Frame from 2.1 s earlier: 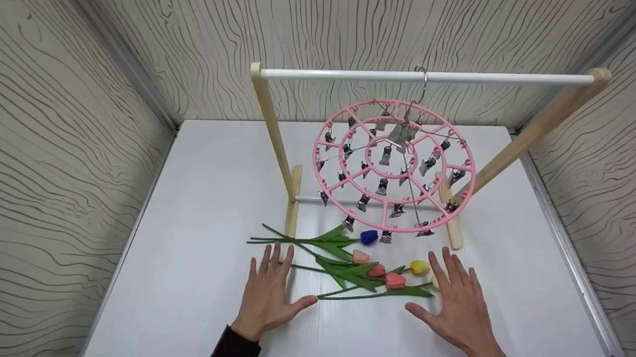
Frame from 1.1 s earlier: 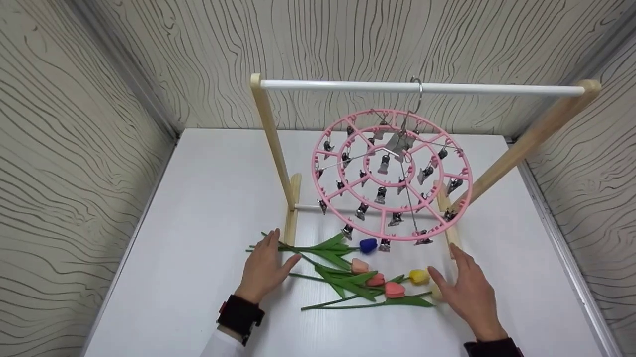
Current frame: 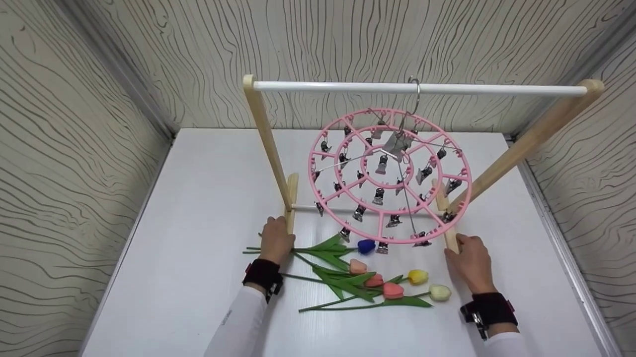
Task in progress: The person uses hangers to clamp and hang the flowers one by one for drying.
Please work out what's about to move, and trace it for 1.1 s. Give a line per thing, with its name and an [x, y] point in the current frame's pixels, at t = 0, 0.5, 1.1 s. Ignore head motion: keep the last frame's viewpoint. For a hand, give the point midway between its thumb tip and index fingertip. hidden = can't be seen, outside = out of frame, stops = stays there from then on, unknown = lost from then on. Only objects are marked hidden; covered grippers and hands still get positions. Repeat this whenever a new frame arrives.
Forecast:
wooden rack with white rails: [421, 88] [415, 88] [406, 87]

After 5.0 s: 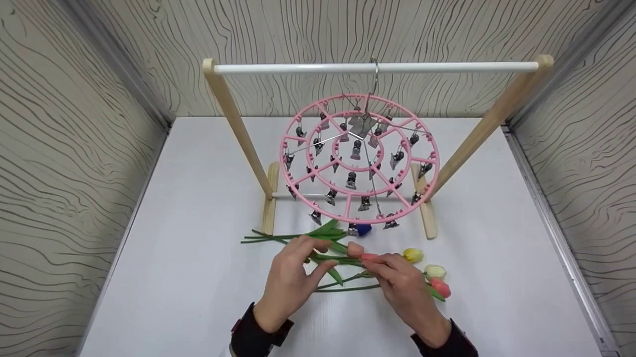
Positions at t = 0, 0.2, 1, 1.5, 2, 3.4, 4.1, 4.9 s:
coral pink tulip: [388, 268] [378, 266] [357, 262] [344, 251] [340, 247] [343, 245] [342, 243] [333, 238]
left hand: [344, 264] [343, 258] [352, 254] [343, 245] [341, 240] [349, 239] [351, 235] [337, 231]
right hand: [373, 277] [374, 273] [361, 267] [364, 243] [353, 238] [355, 246] [352, 247] [369, 256]

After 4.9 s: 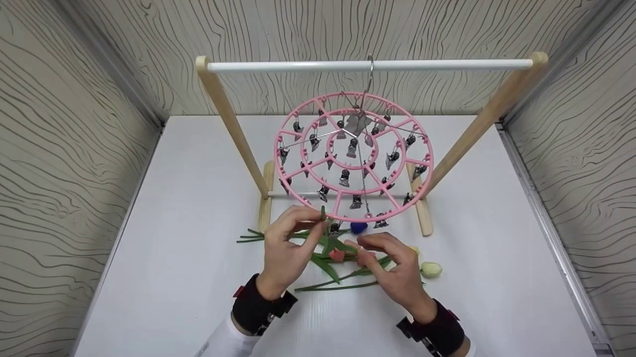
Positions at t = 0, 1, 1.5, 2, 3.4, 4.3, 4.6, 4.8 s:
coral pink tulip: [330, 236] [315, 227] [311, 220] [300, 213] stops
white tulip: [368, 285] [368, 285] [367, 283] [373, 287] [361, 261] [352, 264] [330, 246] [325, 240]
left hand: [334, 229] [311, 219] [307, 217] [304, 229] [357, 257] [345, 254] [335, 245] [333, 240]
right hand: [365, 254] [373, 292] [370, 295] [376, 296] [368, 269] [363, 262] [359, 245] [356, 239]

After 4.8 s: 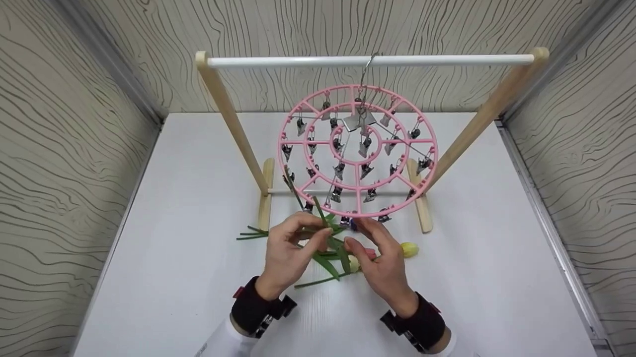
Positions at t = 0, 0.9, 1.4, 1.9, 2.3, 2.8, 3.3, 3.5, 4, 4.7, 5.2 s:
white tulip: [334, 240] [330, 226] [332, 228] [334, 227] [338, 228] [332, 224] [326, 220] [324, 220] stops
left hand: [336, 238] [336, 229] [340, 229] [342, 230] [344, 229] [337, 225] [328, 223] [325, 222] stops
right hand: [358, 236] [349, 229] [350, 231] [349, 232] [349, 233] [348, 237] [366, 253] [367, 260] [368, 279] [356, 284] [361, 286]

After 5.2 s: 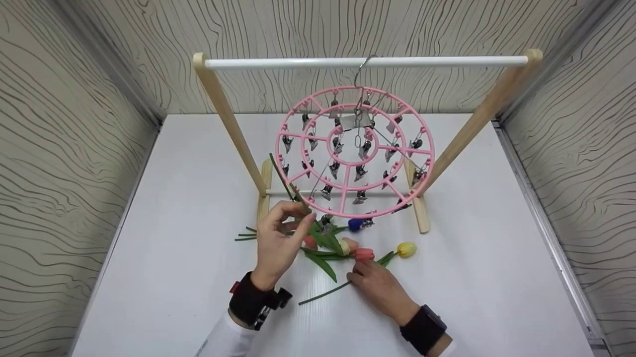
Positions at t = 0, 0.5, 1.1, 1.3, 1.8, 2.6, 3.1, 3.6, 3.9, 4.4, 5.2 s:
yellow tulip: [362, 276] [366, 279] [374, 275] [376, 271] [358, 259] [358, 260] [348, 249] [345, 245] [344, 244] [343, 241] [349, 242]
left hand: [319, 222] [320, 222] [317, 233] [322, 240] [348, 252] [350, 249] [347, 244] [347, 239] [346, 239] [347, 237] [355, 240]
right hand: [360, 287] [366, 290] [379, 285] [380, 281] [369, 271] [365, 265] [369, 235] [364, 229] [365, 231] [365, 234] [361, 238]

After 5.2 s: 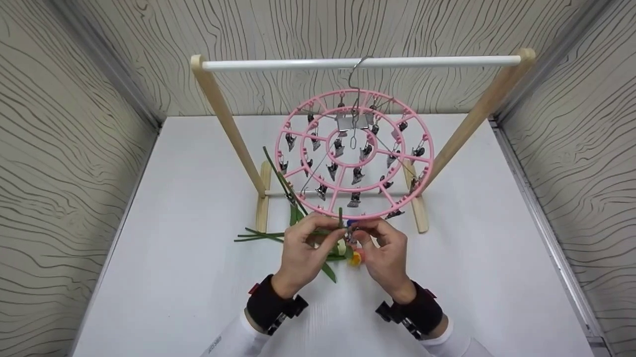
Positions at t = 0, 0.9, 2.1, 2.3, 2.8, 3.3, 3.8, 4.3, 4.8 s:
yellow tulip: [346, 240] [337, 236] [330, 232] stops
coral pink tulip: [328, 258] [328, 258] [328, 258] [328, 258] [311, 254] [312, 260] [318, 270] [324, 282] [334, 289]
left hand: [352, 238] [341, 233] [317, 233] [310, 240] [303, 258] [301, 262] [307, 273] [314, 287] [324, 290]
right hand: [359, 236] [346, 237] [341, 236] [342, 237] [354, 243] [372, 251] [380, 254] [384, 256] [379, 264]

